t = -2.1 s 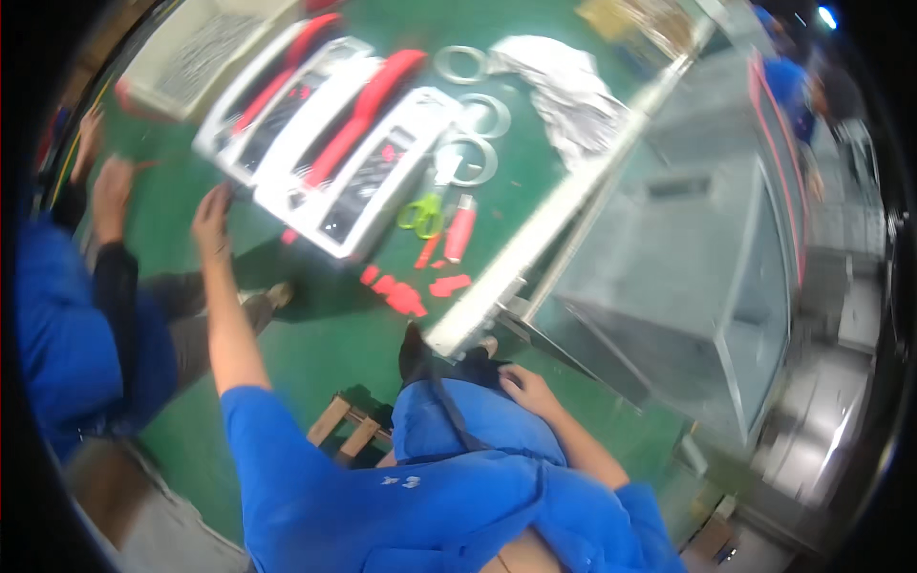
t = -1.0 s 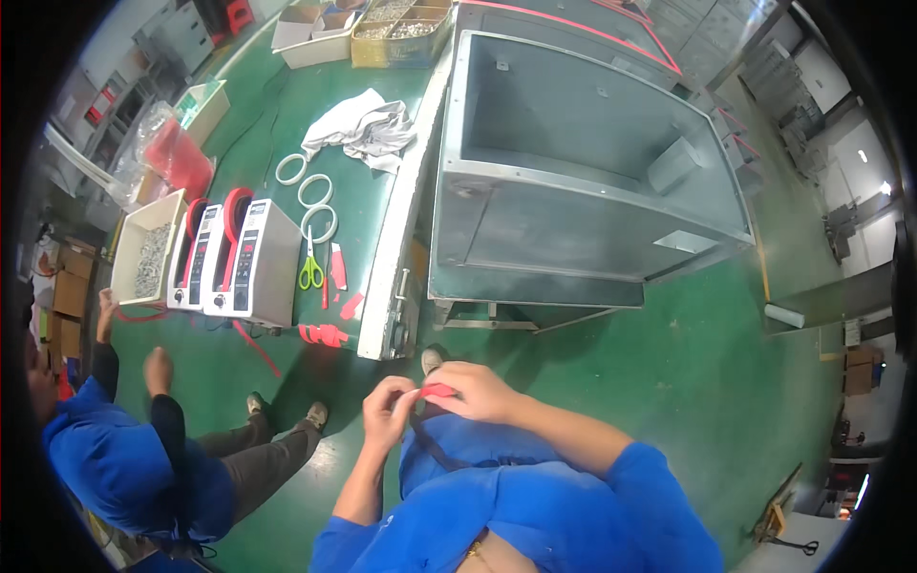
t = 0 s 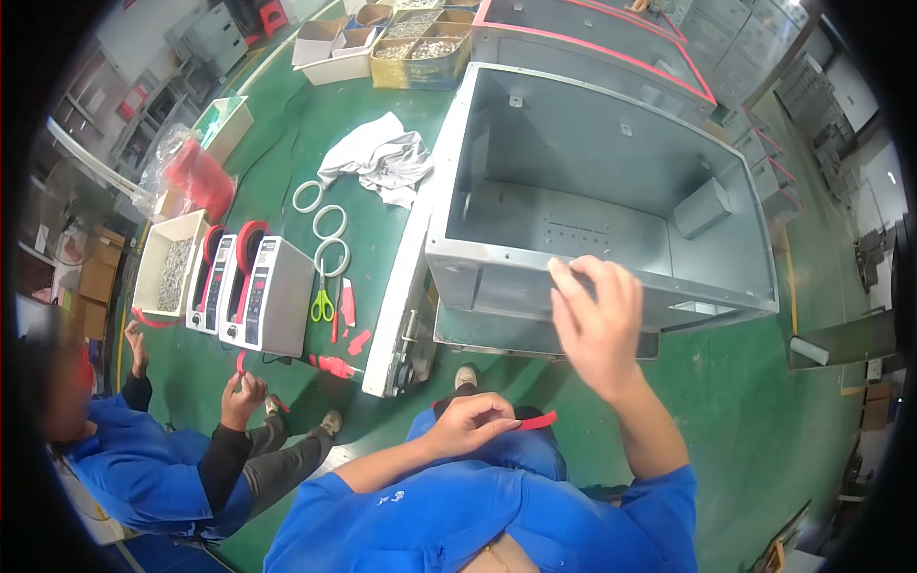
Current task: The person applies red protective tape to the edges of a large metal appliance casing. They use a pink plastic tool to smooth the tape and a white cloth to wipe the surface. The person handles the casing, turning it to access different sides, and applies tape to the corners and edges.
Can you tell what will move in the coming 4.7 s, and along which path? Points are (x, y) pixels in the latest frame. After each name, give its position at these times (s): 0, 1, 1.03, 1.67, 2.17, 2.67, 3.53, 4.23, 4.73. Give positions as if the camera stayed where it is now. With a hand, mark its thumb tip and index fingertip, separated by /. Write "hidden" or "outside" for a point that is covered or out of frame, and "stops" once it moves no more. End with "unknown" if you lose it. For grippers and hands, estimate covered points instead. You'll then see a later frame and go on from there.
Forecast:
red tape strip: (534, 423) (555, 416) (555, 417) (579, 380) (679, 283) (682, 271) (678, 278) (673, 283) (675, 285)
left hand: (511, 425)/(509, 422) (536, 418)/(533, 417) (536, 418)/(533, 417) (507, 400)/(517, 382) (427, 249)/(424, 243) (395, 212)/(387, 221) (388, 207)/(379, 216) (374, 213)/(367, 221) (377, 215)/(365, 224)
right hand: (568, 296)/(571, 263) (567, 273)/(566, 274) (565, 273)/(565, 273) (665, 366)/(663, 360) (796, 306)/(795, 311) (783, 291)/(780, 292) (771, 299)/(768, 303) stops

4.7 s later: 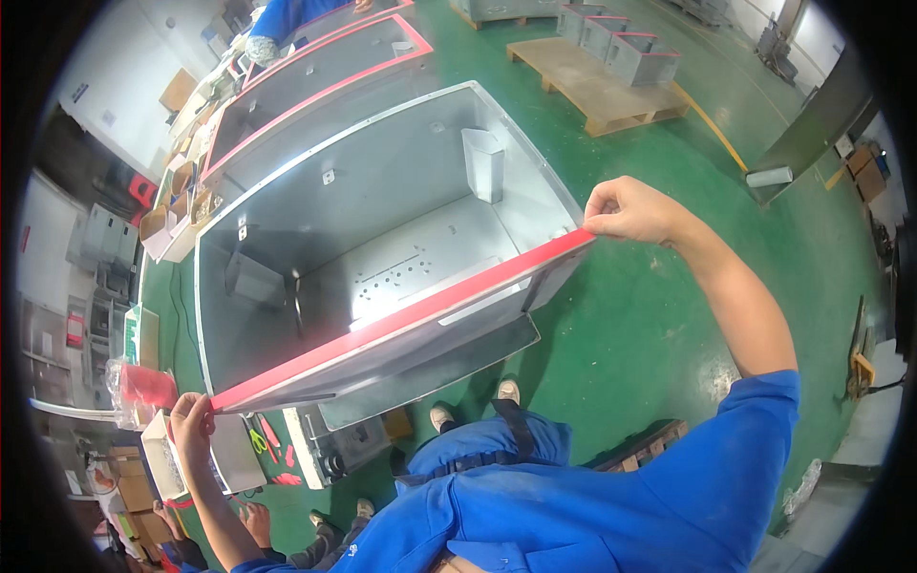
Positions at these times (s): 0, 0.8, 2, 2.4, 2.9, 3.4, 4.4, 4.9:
red tape strip: (408, 314) (396, 323) (373, 336) (370, 336) (368, 336) (358, 339) (339, 350) (332, 353)
left hand: (201, 396)/(200, 404) (204, 399)/(202, 406) (213, 401)/(210, 407) (213, 400)/(211, 407) stops
right hand: (589, 228)/(595, 225) (593, 220)/(596, 215) (595, 218)/(602, 218) (594, 218)/(600, 217) (599, 219)/(604, 216) (505, 297)/(496, 256) (471, 322)/(441, 283) (383, 361)/(346, 336)

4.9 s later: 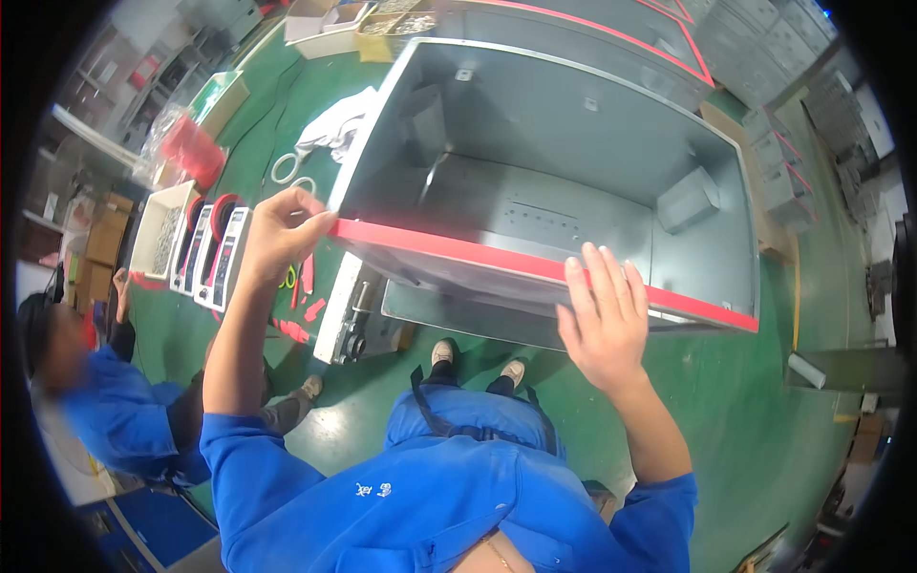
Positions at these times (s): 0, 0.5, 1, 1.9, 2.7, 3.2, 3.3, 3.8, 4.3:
left hand: (332, 216)/(319, 221) (333, 214)/(324, 217) (316, 195)/(304, 200) (332, 217)/(322, 221) (326, 214)/(317, 219) (328, 215)/(318, 219) (328, 215)/(318, 219) (333, 212)/(323, 216) (335, 212)/(328, 216)
right hand: (571, 306)/(574, 264) (579, 304)/(577, 263) (578, 305)/(585, 259) (579, 306)/(586, 260) (594, 304)/(616, 257) (582, 304)/(592, 255) stops

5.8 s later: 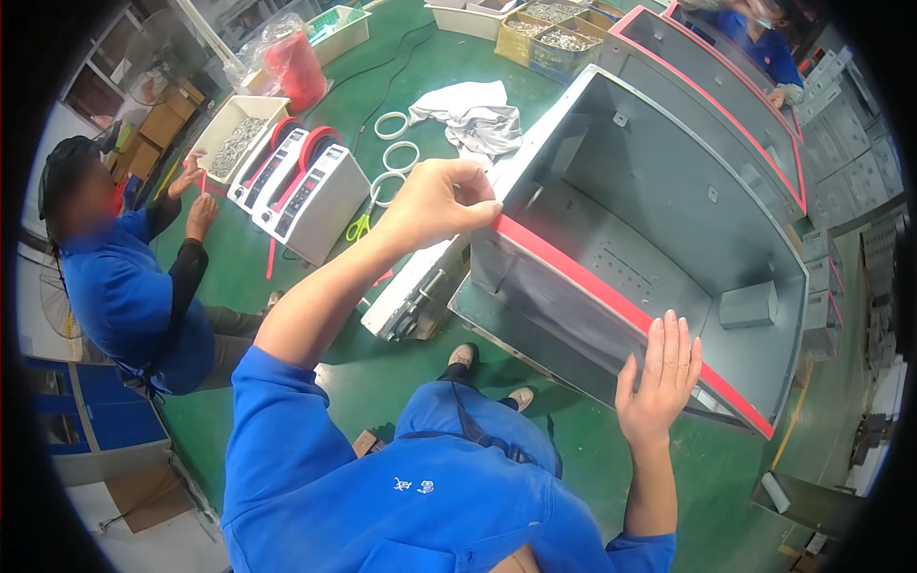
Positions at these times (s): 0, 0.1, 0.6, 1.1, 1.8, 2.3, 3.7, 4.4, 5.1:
large gray metal casing: (638, 251) (638, 251) (638, 251) (638, 251) (638, 251) (638, 251) (656, 290) (670, 346) (619, 311)
red tape strip: (629, 312) (629, 311) (630, 311) (621, 307) (662, 347) (676, 203) stops
left hand: (493, 211)/(484, 210) (493, 210)/(484, 209) (495, 210)/(484, 207) (460, 192)/(461, 160) (505, 190)/(539, 173) (530, 223)/(522, 199) (562, 378)/(578, 344) (661, 261)/(728, 281) (602, 407)/(605, 385)
right hand: (642, 357)/(659, 322) (642, 356)/(660, 321) (642, 356)/(661, 322) (550, 292)/(554, 251) (674, 393)/(696, 366) (787, 418)/(798, 406) (547, 432)/(546, 408) (697, 467)/(694, 445) (696, 468)/(690, 451)

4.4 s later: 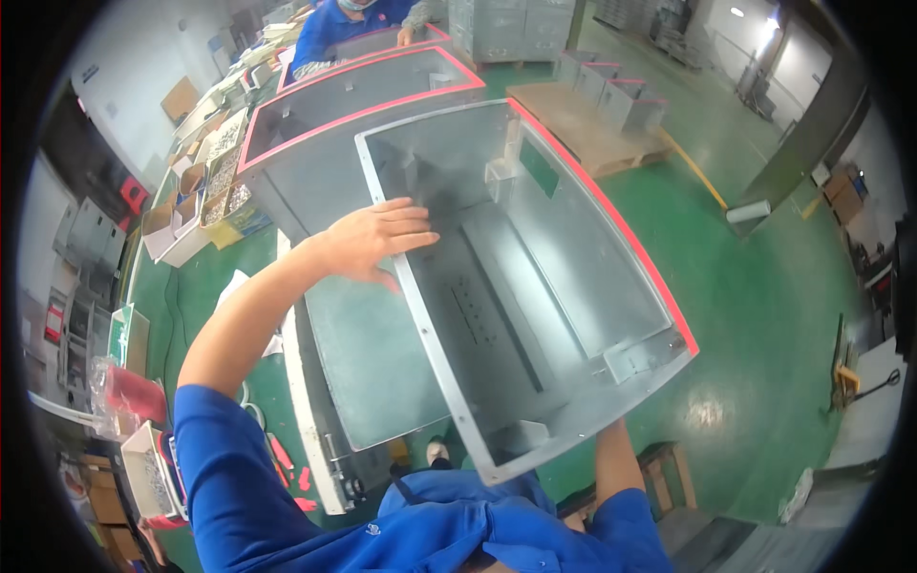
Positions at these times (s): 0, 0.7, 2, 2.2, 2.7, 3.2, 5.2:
large gray metal casing: (516, 286) (456, 316) (433, 304) stops
left hand: (389, 286)/(438, 235) (459, 422)/(434, 412) (295, 266)/(268, 232) (297, 264)/(276, 226) (291, 271)/(281, 228) (286, 274)/(275, 229) (223, 520)/(221, 520)
right hand: (636, 323)/(616, 314) (643, 318)/(624, 316) (459, 185)/(435, 162) (436, 196)/(412, 166) (420, 209)/(402, 171) (532, 174)/(541, 134) (267, 245)/(244, 235)

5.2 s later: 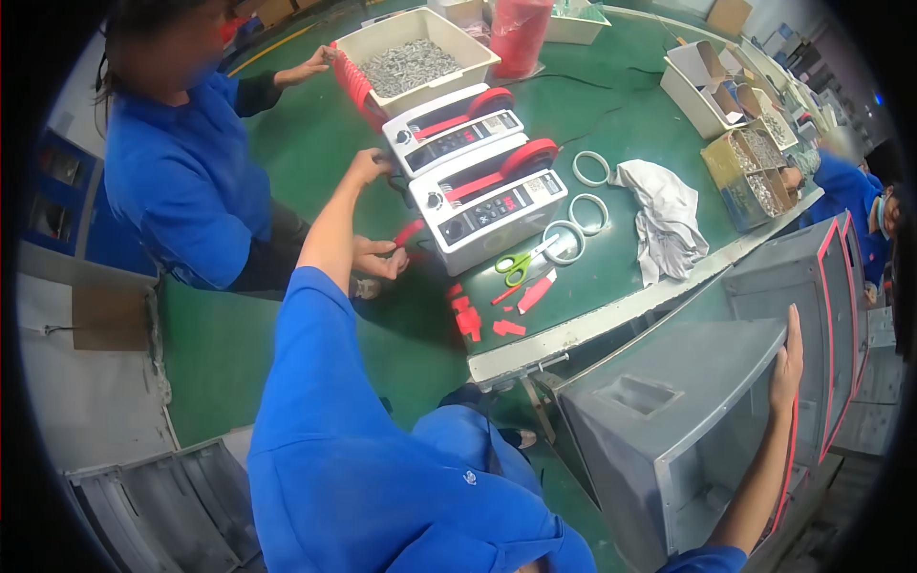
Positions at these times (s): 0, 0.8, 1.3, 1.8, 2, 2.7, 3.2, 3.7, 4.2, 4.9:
red tape strip: hidden hidden hidden outside outside (678, 569) (669, 561) stops

